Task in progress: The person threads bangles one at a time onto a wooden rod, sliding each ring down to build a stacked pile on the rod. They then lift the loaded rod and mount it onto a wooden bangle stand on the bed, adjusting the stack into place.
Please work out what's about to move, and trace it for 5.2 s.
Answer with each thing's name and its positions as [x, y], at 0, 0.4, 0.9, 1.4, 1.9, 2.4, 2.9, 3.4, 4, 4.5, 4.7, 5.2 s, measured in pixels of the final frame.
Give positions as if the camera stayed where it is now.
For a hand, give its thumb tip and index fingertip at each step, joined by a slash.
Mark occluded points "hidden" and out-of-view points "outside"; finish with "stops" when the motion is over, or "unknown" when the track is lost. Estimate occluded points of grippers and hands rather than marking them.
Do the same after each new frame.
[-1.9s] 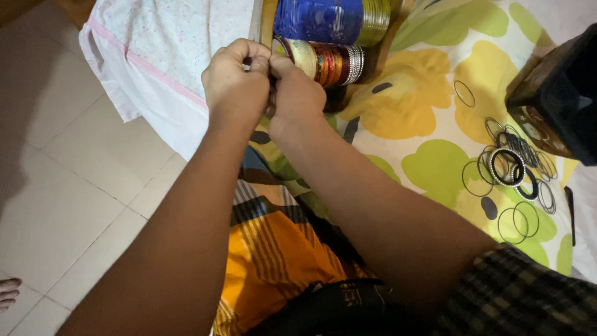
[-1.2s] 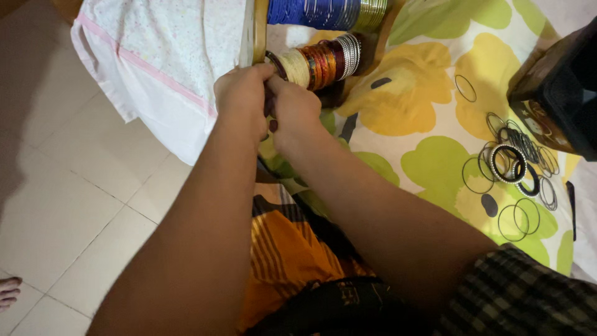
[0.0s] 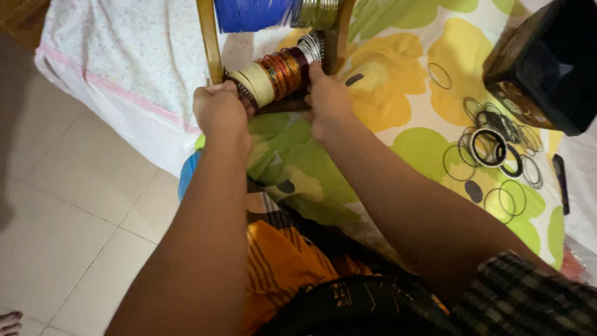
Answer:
wooden rod stacked with colorful bangles: [277, 74] [275, 76] [270, 73] [272, 74] [275, 77] [276, 80] [272, 78] [280, 97] [379, 84] [418, 100] [425, 96] [443, 105]
wooden bangle stand: [274, 42] [274, 42] [274, 42] [274, 42] [274, 42] [274, 42] [274, 42] [274, 42] [274, 42] [274, 42] [274, 42] [253, 40]
small bunch of silver beaded bangles: [316, 48] [314, 51] [307, 47] [306, 44] [306, 40] [307, 44] [302, 38] [328, 84] [429, 108] [459, 132] [464, 130] [478, 140]
dark beaded bangle: [242, 90] [244, 90] [245, 91] [250, 91] [245, 93] [245, 96] [240, 95] [226, 104] [311, 49] [348, 51] [370, 53] [391, 63]
left hand: [229, 81]/[228, 86] [231, 82]/[232, 86] [231, 80]/[232, 86] [234, 82]/[237, 85] [236, 85]/[236, 88] [236, 89]/[236, 91] [231, 83]/[229, 89] [223, 97]/[224, 102] [340, 37]/[324, 45] [362, 47]/[352, 51] [259, 48]/[218, 37] [214, 53]/[191, 62]
right hand: [313, 61]/[309, 75] [297, 65]/[327, 53] [283, 57]/[318, 47] [285, 46]/[323, 30] [292, 50]/[316, 39] [288, 53]/[309, 44] [292, 46]/[294, 47] [347, 65]/[335, 69] [450, 92]/[442, 97] [484, 116]/[473, 123] [497, 121]/[486, 125] [511, 132]/[502, 134]

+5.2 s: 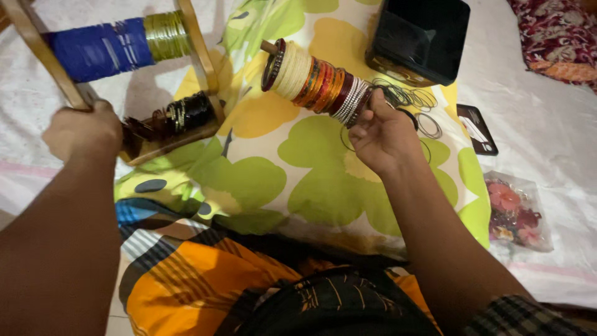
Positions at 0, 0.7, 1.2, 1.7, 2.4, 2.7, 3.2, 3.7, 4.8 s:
wooden rod stacked with colorful bangles: [319, 85] [385, 65] [461, 39] [489, 67] [426, 93] [387, 76] [369, 61] [376, 51] [372, 49]
wooden bangle stand: [131, 79] [166, 29] outside [380, 27] [384, 33] [388, 28] [394, 20] [395, 18] [399, 17]
small bunch of silver beaded bangles: [360, 105] [423, 93] [502, 74] [525, 105] [464, 122] [424, 101] [407, 78] [419, 62] [414, 65]
dark beaded bangle: [273, 64] [347, 37] [429, 5] [303, 130] stops
left hand: [100, 102]/[80, 116] [98, 27]/[77, 25] outside [325, 17]/[305, 11] [329, 20]/[310, 4] [329, 34]/[309, 9] [331, 36]/[312, 11] [331, 37]/[314, 11] [330, 21]/outside
right hand: [382, 89]/[376, 94] [445, 83]/[438, 85] [538, 63]/[528, 66] [557, 97]/[551, 96] [487, 117]/[487, 113] [446, 97]/[443, 90] [434, 66]/[425, 74] [449, 45]/[432, 58] [439, 51]/[430, 61]

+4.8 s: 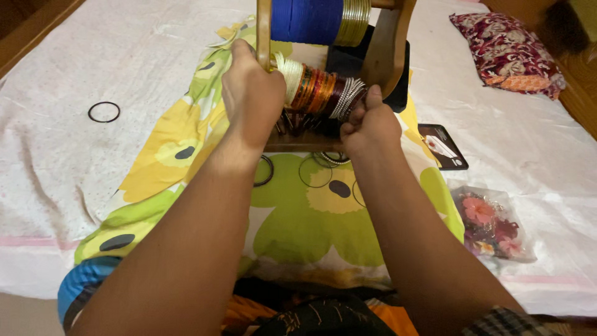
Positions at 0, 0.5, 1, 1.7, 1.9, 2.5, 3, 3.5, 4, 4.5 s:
wooden rod stacked with colorful bangles: [316, 90] [322, 97] [335, 110] [335, 123] [333, 120] [390, 129] [413, 136] [406, 139] [405, 143] [399, 146]
wooden bangle stand: [328, 63] [325, 63] [324, 65] [316, 74] [315, 75] [309, 89] [271, 82] [297, 86] [313, 91] [315, 94]
small bunch of silver beaded bangles: [356, 100] [363, 109] [373, 123] [376, 129] [374, 132] [428, 145] [449, 156] [443, 156] [441, 159] [437, 160]
left hand: [269, 71]/[251, 52] [271, 69]/[253, 55] [293, 83]/[284, 62] [281, 47]/[252, 33] [273, 52]/[250, 27] [261, 65]/[245, 47] [219, 74]/[191, 48] [258, 81]/[224, 45] [274, 71]/[252, 47] [275, 77]/[248, 61]
right hand: [377, 86]/[370, 96] [393, 102]/[373, 102] [394, 112]/[384, 117] [396, 118]/[388, 123] [391, 120]/[384, 125] [449, 138]/[439, 140] [470, 151]/[462, 150] [465, 156]/[457, 155] [465, 156]/[456, 157] [458, 156]/[448, 158]

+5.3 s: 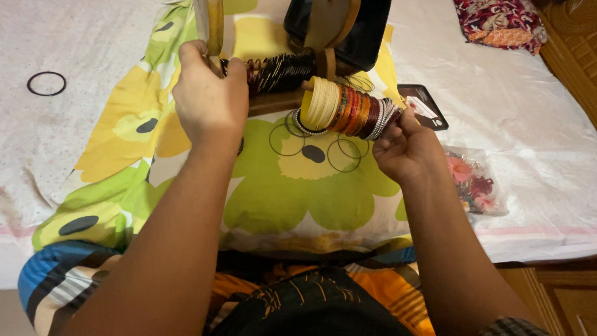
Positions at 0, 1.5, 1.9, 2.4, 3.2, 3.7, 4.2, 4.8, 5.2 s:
wooden rod stacked with colorful bangles: [351, 110] [299, 122] [295, 138] [294, 138] [295, 131] [305, 143] stops
wooden bangle stand: [273, 45] [269, 64] stops
small bunch of silver beaded bangles: [389, 119] [348, 120] [347, 135] [347, 140] [354, 129] [358, 140] [353, 144] [366, 136] [363, 142]
left hand: [235, 63]/[206, 52] [242, 104]/[247, 114] [236, 117]/[240, 127] [235, 116]/[239, 121] [234, 112]/[237, 120] [248, 122]/[250, 128] [244, 122]/[244, 125] [245, 124]/[247, 126] [248, 124]/[248, 127]
right hand: [410, 108]/[402, 111] [365, 115]/[357, 81] [355, 147]/[347, 92] [347, 147]/[339, 104] [349, 136]/[353, 102] [352, 147]/[357, 111] [345, 158]/[347, 120] [357, 153]/[361, 114] [352, 156]/[353, 116]

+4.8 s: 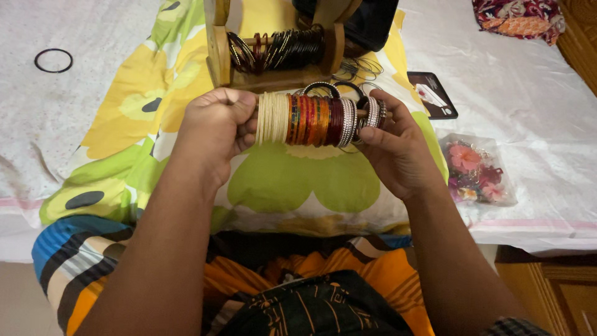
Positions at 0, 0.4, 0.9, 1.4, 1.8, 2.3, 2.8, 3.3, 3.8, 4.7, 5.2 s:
wooden rod stacked with colorful bangles: [309, 119] [310, 122] [311, 123] [314, 107] [321, 108] [312, 111] [298, 111] [298, 95] [316, 72] [317, 48] [302, 28]
wooden bangle stand: [278, 35] [278, 35] [278, 35] [278, 35] [278, 35] [278, 35] [278, 35] [278, 35] [278, 35] outside outside
small bunch of silver beaded bangles: [375, 114] [372, 120] [374, 122] [378, 104] [386, 108] [389, 105] [389, 86] [376, 79] hidden hidden hidden
left hand: [250, 98]/[252, 101] [253, 98]/[254, 102] [254, 98]/[254, 102] [256, 83]/[259, 82] [263, 86]/[266, 87] [256, 91]/[258, 92] [240, 92]/[241, 97] [238, 73]/[240, 78] [270, 43]/[264, 49] outside outside
right hand: [366, 131]/[371, 92] [360, 134]/[362, 94] [372, 143]/[366, 88] [370, 127]/[371, 73] [375, 126]/[377, 76] [380, 120]/[383, 79] [381, 97]/[382, 74] [362, 85]/[364, 65] [385, 45]/[368, 50] [371, 56]/[359, 53] [362, 30]/[352, 27]

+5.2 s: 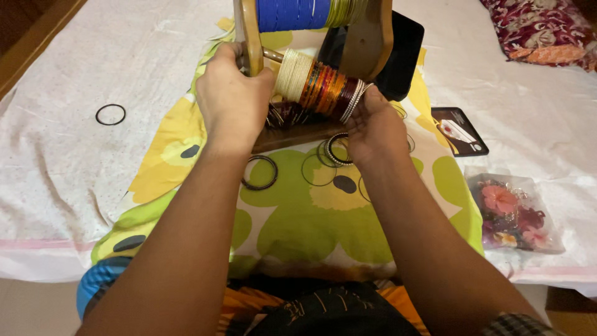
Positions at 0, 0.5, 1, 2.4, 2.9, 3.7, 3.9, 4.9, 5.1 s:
wooden rod stacked with colorful bangles: [320, 86] [322, 84] [310, 75] [312, 74] [311, 74] [330, 78] [333, 82] [308, 71] [309, 67]
wooden bangle stand: [312, 62] [307, 58] [304, 50] [294, 55] [295, 52] [301, 48] [302, 48] [306, 38] [309, 36]
left hand: [266, 67]/[245, 47] [260, 74]/[243, 52] [252, 70]/[241, 51] [254, 71]/[239, 48] [256, 71]/[242, 48] [259, 64]/[241, 47] [261, 63]/[243, 46] [257, 66]/[245, 63] [255, 61]/[245, 67]
right hand: [374, 87]/[365, 84] [377, 79]/[365, 75] [371, 67]/[363, 74] [368, 59]/[359, 59] [373, 56]/[365, 53] [386, 75]/[373, 71] [389, 81]/[373, 76] [362, 37]/[351, 39] [365, 37]/[353, 43]

